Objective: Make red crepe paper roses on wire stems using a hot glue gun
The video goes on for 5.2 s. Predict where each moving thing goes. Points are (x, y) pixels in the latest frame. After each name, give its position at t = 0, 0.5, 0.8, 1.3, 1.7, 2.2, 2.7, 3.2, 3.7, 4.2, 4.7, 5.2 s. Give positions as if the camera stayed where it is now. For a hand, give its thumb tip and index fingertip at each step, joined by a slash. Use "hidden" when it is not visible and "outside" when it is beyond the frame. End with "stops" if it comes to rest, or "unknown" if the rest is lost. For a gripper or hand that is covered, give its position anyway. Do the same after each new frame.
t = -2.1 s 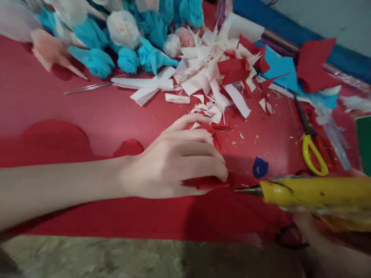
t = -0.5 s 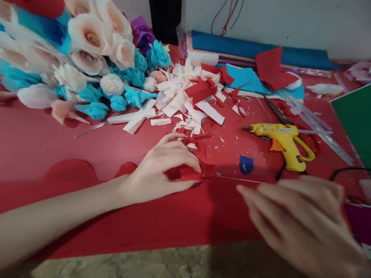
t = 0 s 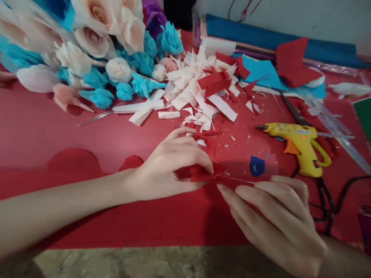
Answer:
red crepe paper rose on wire stem: (202, 175) (202, 178) (201, 178) (203, 183) (205, 187) (210, 175) (221, 179) (219, 188) (218, 192) (212, 188) (209, 184) (206, 185)
left hand: (208, 178)/(208, 173) (209, 180)/(209, 177) (210, 182)/(209, 176) (212, 184)/(211, 183) (212, 187)/(214, 186) (210, 189)/(226, 162) (228, 203)/(239, 176) (235, 212)/(227, 208) (237, 220)/(242, 198) (230, 213)/(240, 190) (225, 204)/(234, 183) (226, 207)/(234, 185)
right hand: (241, 198)/(221, 188) (241, 199)/(220, 186) (249, 191)/(239, 187) (223, 193)/(221, 174) (224, 191)/(221, 185) (223, 187)/(221, 178) (241, 197)/(238, 191) (245, 202)/(228, 199) (241, 203)/(225, 202) (237, 197)/(227, 199) (261, 190)/(257, 190) (251, 202)/(252, 202)

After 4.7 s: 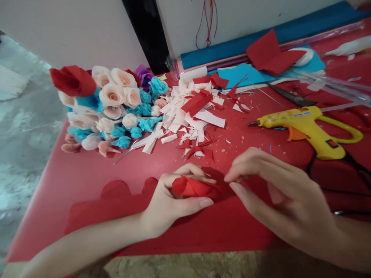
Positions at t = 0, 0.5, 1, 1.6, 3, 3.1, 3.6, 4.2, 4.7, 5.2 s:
red crepe paper rose on wire stem: (193, 188) (191, 189) (190, 189) (189, 191) (203, 197) (202, 197) (202, 195) (202, 193) (201, 190) (201, 186)
left hand: (209, 202)/(213, 183) (210, 204)/(213, 185) (207, 204)/(212, 189) (206, 204)/(211, 187) (222, 217)/(221, 192) (220, 210)/(220, 192) (217, 202)/(220, 191) (214, 198)/(221, 188) (213, 198)/(215, 188) (211, 191)/(215, 185)
right hand: (234, 185)/(228, 185) (234, 198)/(225, 196) (237, 193)/(223, 197) (225, 197)/(223, 189) (231, 190)/(226, 197) (229, 189)/(225, 196) (228, 191)/(225, 192) (228, 190)/(229, 188) (226, 187)/(222, 185) (269, 157)/(267, 153)

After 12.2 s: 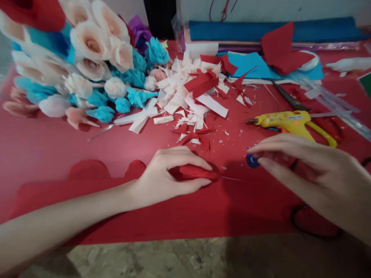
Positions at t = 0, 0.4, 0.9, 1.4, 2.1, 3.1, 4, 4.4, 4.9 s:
red crepe paper rose on wire stem: (196, 172) (187, 169) (192, 138) (192, 146) (211, 169) stops
left hand: (207, 181)/(213, 173) (196, 184)/(208, 163) (205, 167)/(204, 130) (203, 171)/(206, 156) (218, 197)/(224, 183) (217, 197)/(226, 188) (217, 195)/(218, 183) (216, 194)/(217, 184) (218, 198)/(220, 187)
right hand: (261, 159)/(253, 155) (234, 174)/(227, 187) (232, 166)/(223, 175) (223, 191)/(215, 197) (226, 192)/(240, 205) (219, 196)/(227, 199) (219, 188)/(226, 195) (222, 193)/(227, 197) (219, 195)/(225, 198)

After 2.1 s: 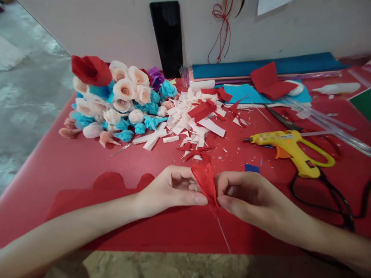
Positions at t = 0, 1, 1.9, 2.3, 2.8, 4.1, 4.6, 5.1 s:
left hand: (209, 202)/(214, 191) (210, 203)/(215, 194) (210, 202)/(211, 192) (210, 201)/(211, 193) (211, 204)/(212, 195) (207, 193)/(207, 187) stops
right hand: (217, 199)/(228, 211) (213, 204)/(221, 208) (213, 196)/(219, 204) (215, 201)/(220, 206) (213, 203)/(218, 206) (229, 194)/(227, 203) (228, 194)/(228, 195) (221, 196)/(212, 193)

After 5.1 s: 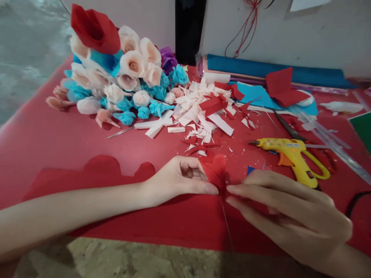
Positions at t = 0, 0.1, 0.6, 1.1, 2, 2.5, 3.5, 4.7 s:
red crepe paper rose on wire stem: (214, 171) (214, 170) (215, 170) (212, 164) (222, 169) (223, 170) (220, 166) (217, 165)
left hand: (216, 192)/(215, 185) (217, 192)/(216, 186) (219, 189)/(217, 187) (217, 184)/(214, 181) (218, 189)/(218, 184) (217, 191)/(218, 186) (213, 182)/(212, 175) (213, 181)/(212, 179)
right hand: (234, 197)/(229, 193) (231, 196)/(227, 194) (231, 193)/(230, 197) (254, 159)/(247, 170) (228, 181)/(242, 183) (226, 184)/(243, 186) (248, 169)/(248, 187) (234, 180)/(227, 177)

